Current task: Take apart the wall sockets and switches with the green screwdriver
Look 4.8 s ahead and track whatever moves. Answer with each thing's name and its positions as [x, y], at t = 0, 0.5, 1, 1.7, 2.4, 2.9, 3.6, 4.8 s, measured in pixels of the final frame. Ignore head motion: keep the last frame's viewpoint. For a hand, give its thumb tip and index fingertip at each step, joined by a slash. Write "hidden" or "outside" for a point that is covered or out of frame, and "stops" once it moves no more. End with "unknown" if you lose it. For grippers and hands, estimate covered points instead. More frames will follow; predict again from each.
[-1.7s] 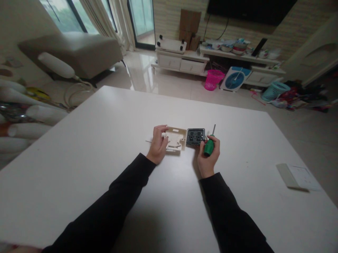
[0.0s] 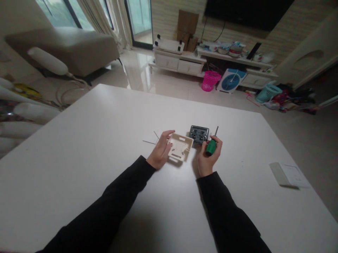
green-handled screwdriver: [212, 144] [211, 144] [212, 144] [209, 145] [201, 144] [199, 146] [201, 145] [205, 144]
black socket module: [199, 134] [198, 135] [199, 134] [191, 135] [183, 139] [181, 146] [183, 147] [186, 142]
cream socket back box: [179, 148] [181, 152] [180, 151] [180, 152] [180, 157] stops
left hand: [170, 143]/[173, 131] [173, 148]/[181, 139] [172, 147]/[178, 138] [177, 146]/[177, 139] [179, 143]/[176, 141] [178, 143]/[177, 145] [181, 150]/[179, 145] [173, 141]/[174, 135]
right hand: [205, 142]/[209, 137] [204, 142]/[209, 137] [205, 142]/[210, 137] [199, 143]/[205, 139] [188, 146]/[197, 137] [187, 147]/[194, 140] [189, 145]/[196, 139] [194, 144]/[202, 138]

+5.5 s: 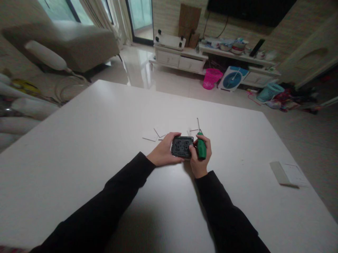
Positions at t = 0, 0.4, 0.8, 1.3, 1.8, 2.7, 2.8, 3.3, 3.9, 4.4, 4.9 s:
small metal screw: hidden hidden hidden hidden hidden hidden hidden [161, 140] [165, 133] [167, 134] [170, 136]
left hand: [183, 160]/[182, 135] [185, 160]/[185, 138] [185, 159]/[185, 140] [183, 161]/[186, 141] [183, 160]/[187, 141] [160, 139]/[166, 133] [157, 140]/[163, 135] [162, 140]/[166, 139] [161, 136]/[168, 133] [164, 137]/[170, 133] [166, 138]/[173, 135]
right hand: [191, 145]/[196, 137] [190, 146]/[193, 138] [190, 147]/[191, 138] [196, 144]/[200, 137] [195, 144]/[200, 137] [196, 143]/[200, 137] [197, 143]/[201, 137] [196, 143]/[201, 137] [200, 140]/[202, 136] [206, 138]/[201, 140] [207, 138]/[202, 141]

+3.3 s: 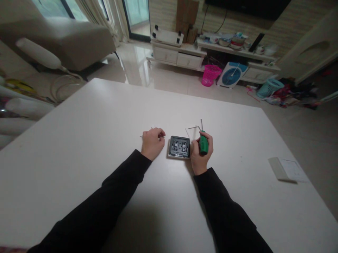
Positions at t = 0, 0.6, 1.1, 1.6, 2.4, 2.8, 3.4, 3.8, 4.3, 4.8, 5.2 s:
green-handled screwdriver: [203, 141] [205, 140] [203, 141] [204, 141] [205, 141] [205, 140] [205, 140] [206, 141] [207, 142] [209, 142] [210, 142]
small metal screw: [160, 138] [163, 131] [166, 132] [169, 134] [169, 136] [169, 137] [169, 136] hidden hidden hidden hidden
left hand: [161, 138]/[165, 137] [160, 134]/[167, 131] [163, 135]/[169, 131] [165, 136]/[172, 133] [165, 137]/[172, 134] [167, 137]/[172, 134] [168, 137]/[172, 134] [170, 137]/[172, 133] [180, 158]/[178, 135] stops
right hand: [195, 141]/[199, 134] [199, 137]/[201, 133] [205, 135]/[200, 138] [205, 136]/[201, 138] [209, 135]/[203, 139] [211, 134]/[203, 139] [211, 133]/[203, 139] [213, 133]/[204, 139] [213, 134]/[206, 141] [215, 135]/[208, 142] [216, 136]/[209, 143]

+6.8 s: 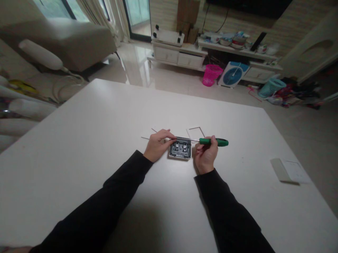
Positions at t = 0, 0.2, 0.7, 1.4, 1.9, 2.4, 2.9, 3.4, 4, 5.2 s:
green-handled screwdriver: [207, 141] [206, 140] [208, 139] [217, 138] [221, 138] [223, 139] [223, 139] [224, 139] [226, 139] [230, 149]
cream socket back box: [180, 157] [180, 158] [181, 158] [181, 158] [181, 158] [180, 156] [169, 144] stops
left hand: [176, 139]/[176, 139] [176, 140]/[176, 140] [181, 153]/[178, 134] [181, 159]/[180, 139] [182, 159]/[181, 139] [180, 158]/[181, 136] stops
right hand: [213, 134]/[206, 141] [212, 134]/[204, 138] [216, 131]/[206, 139] [225, 130]/[215, 137] [228, 130]/[219, 138] [230, 131]/[221, 139] [231, 131]/[221, 139] [232, 131]/[222, 139] [234, 131]/[224, 139] [228, 140]/[221, 145]

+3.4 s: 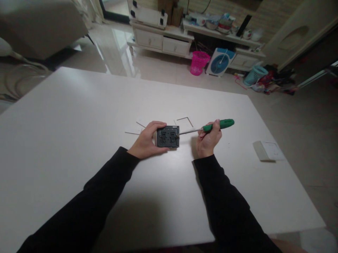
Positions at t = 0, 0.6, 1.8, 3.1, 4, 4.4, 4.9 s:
green-handled screwdriver: [211, 127] [213, 127] [216, 137] [206, 144] [208, 145] [201, 147] [202, 146]
right hand: [218, 118]/[209, 127] [220, 119]/[211, 128] [213, 128]/[208, 133] [196, 140]/[197, 139] [190, 139]/[195, 142] [185, 142]/[191, 143] [187, 138]/[191, 144]

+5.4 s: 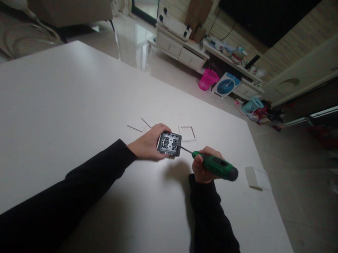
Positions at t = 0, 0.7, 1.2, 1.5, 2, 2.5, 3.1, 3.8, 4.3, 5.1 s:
green-handled screwdriver: [208, 162] [213, 156] [220, 148] [218, 147] [215, 148] [212, 149] [210, 148] [203, 124] stops
cream socket back box: [159, 143] [159, 144] [171, 153] [171, 153] [169, 154] [169, 155] [169, 155] [169, 153] [168, 153] [169, 156]
right hand: [195, 151]/[196, 157] [204, 147]/[204, 150] [220, 140]/[211, 144] [214, 139]/[208, 145] [205, 140]/[203, 145] [202, 141]/[201, 146] [197, 141]/[197, 146] [187, 123]/[206, 101] [204, 119]/[205, 109] [204, 122]/[208, 112]

